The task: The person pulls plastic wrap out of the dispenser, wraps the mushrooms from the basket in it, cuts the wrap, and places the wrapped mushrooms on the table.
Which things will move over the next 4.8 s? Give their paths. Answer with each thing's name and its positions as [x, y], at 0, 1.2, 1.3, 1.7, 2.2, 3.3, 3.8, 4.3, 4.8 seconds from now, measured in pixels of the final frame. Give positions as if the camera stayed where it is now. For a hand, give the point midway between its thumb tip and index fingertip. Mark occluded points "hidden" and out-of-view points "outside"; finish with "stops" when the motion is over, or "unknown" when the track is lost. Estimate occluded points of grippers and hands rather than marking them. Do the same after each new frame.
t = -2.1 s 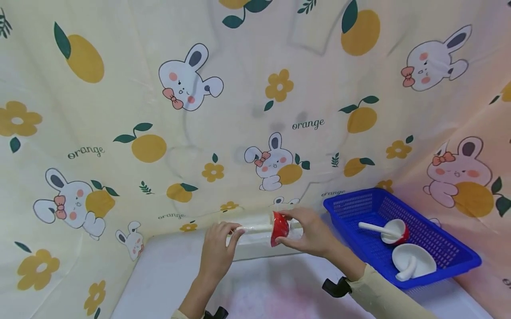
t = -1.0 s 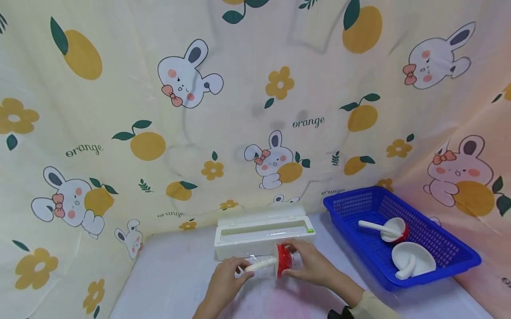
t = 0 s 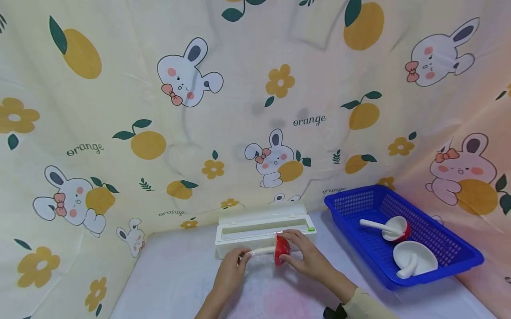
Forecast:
red-capped toy mushroom: [275, 251] [274, 228] [273, 225] [273, 216] [272, 210] [277, 253] [274, 261] [274, 262] [278, 263]
clear plastic wrap sheet: [263, 245] [259, 232] [259, 230] [260, 223] [260, 221] [264, 243] [264, 251] [266, 257] [270, 255]
left hand: [255, 252] [254, 236] [254, 232] [253, 223] [252, 218] [258, 260] [258, 267] [259, 271] [261, 272]
right hand: [284, 245] [283, 227] [283, 224] [283, 215] [282, 209] [287, 253] [286, 255] [285, 260] [289, 260]

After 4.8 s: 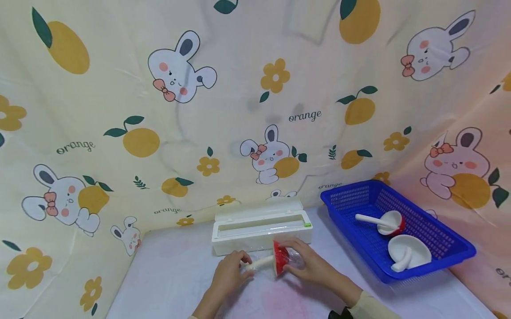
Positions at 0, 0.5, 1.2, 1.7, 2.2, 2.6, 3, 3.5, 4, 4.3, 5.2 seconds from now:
green slide cutter: [307, 224] [307, 224] [307, 224] [307, 224] [307, 224] [307, 224] [307, 226] [308, 227] [307, 228] [307, 227] [273, 231]
clear plastic wrap sheet: [264, 253] [270, 253] [277, 252] stops
left hand: [257, 268] [264, 254] [282, 231] [301, 228] [306, 226] [307, 224] [309, 224] [311, 225] [309, 227] [306, 227] [276, 231]
right hand: [286, 256] [301, 242] [314, 229] [310, 227] stops

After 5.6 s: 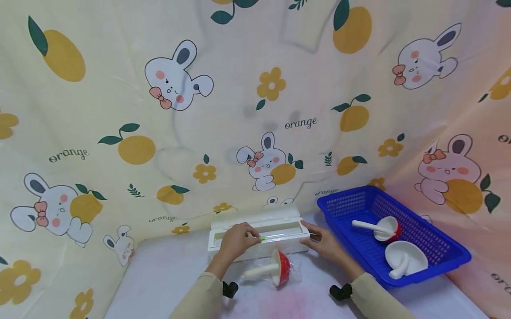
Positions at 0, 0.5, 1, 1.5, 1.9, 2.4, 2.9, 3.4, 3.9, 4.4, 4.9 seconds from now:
green slide cutter: [263, 238] [255, 240] [231, 243] [220, 244] [218, 244] [212, 245] stops
left hand: [265, 240] [256, 240] [234, 244] [223, 246] [220, 247] [205, 247] [228, 244] [232, 248] [245, 252] [259, 265] [260, 263]
right hand: [306, 230] [306, 229] [306, 228] [306, 230] [306, 229] [306, 228] [305, 231] [307, 239] [306, 254] [302, 270] [295, 266]

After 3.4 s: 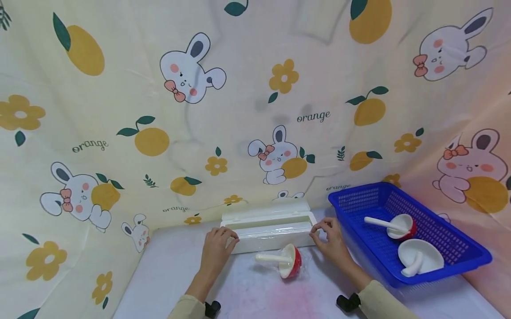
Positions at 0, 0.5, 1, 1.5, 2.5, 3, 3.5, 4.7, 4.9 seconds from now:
red-capped toy mushroom: [285, 261] [285, 261] [287, 262] [285, 261] [282, 260] [279, 258] stops
clear plastic wrap sheet: [275, 247] [276, 251] [279, 254] [280, 256] [277, 258] [273, 259] stops
left hand: [242, 240] [255, 244] [268, 257] [270, 255] [271, 260] [268, 257] [267, 255] [267, 257] [268, 259]
right hand: [317, 234] [316, 249] [311, 264] [304, 260] [296, 253] [292, 254] [293, 250] stops

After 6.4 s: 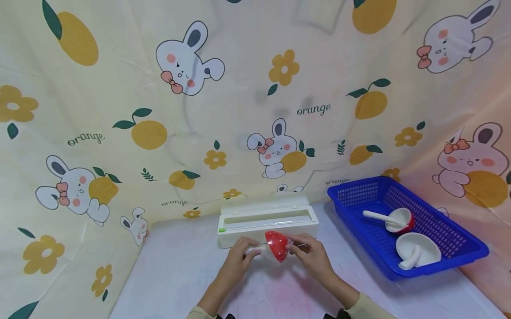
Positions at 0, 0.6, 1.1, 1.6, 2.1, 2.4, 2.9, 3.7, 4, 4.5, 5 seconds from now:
red-capped toy mushroom: [273, 246] [270, 244] [273, 247] [270, 250] [260, 251] [238, 239] [204, 227] [197, 227] [198, 228] [194, 223] [192, 225]
clear plastic wrap sheet: [269, 247] [267, 245] [270, 248] [268, 252] [258, 252] [237, 240] [204, 229] [197, 228] [198, 229] [194, 222] [191, 225]
left hand: [265, 248] [260, 245] [265, 252] [263, 256] [251, 256] [234, 250] [204, 241] [198, 237] [198, 237] [213, 225] [235, 228]
right hand: [291, 241] [287, 241] [290, 240] [286, 246] [285, 247] [293, 240] [310, 220] [305, 217] [304, 218] [304, 217] [306, 214]

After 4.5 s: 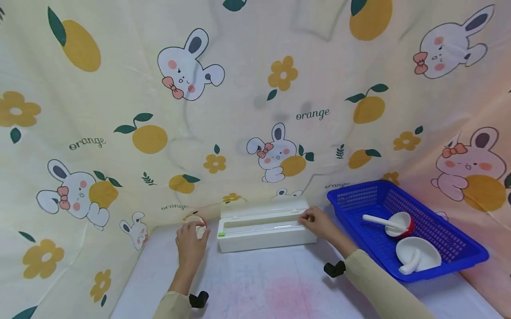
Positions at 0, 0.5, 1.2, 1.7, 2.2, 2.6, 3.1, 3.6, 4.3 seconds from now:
clear plastic wrap sheet: [266, 227] [266, 226] [267, 225] [265, 223] [266, 220] [266, 218] [266, 214] [265, 211] [264, 204]
left hand: [213, 229] [234, 232] [235, 229] [234, 224] [233, 218] [233, 213] [231, 206] [229, 197] [226, 185]
right hand: [304, 221] [306, 217] [306, 217] [307, 216] [308, 211] [310, 206] [311, 199] [311, 191] [311, 177]

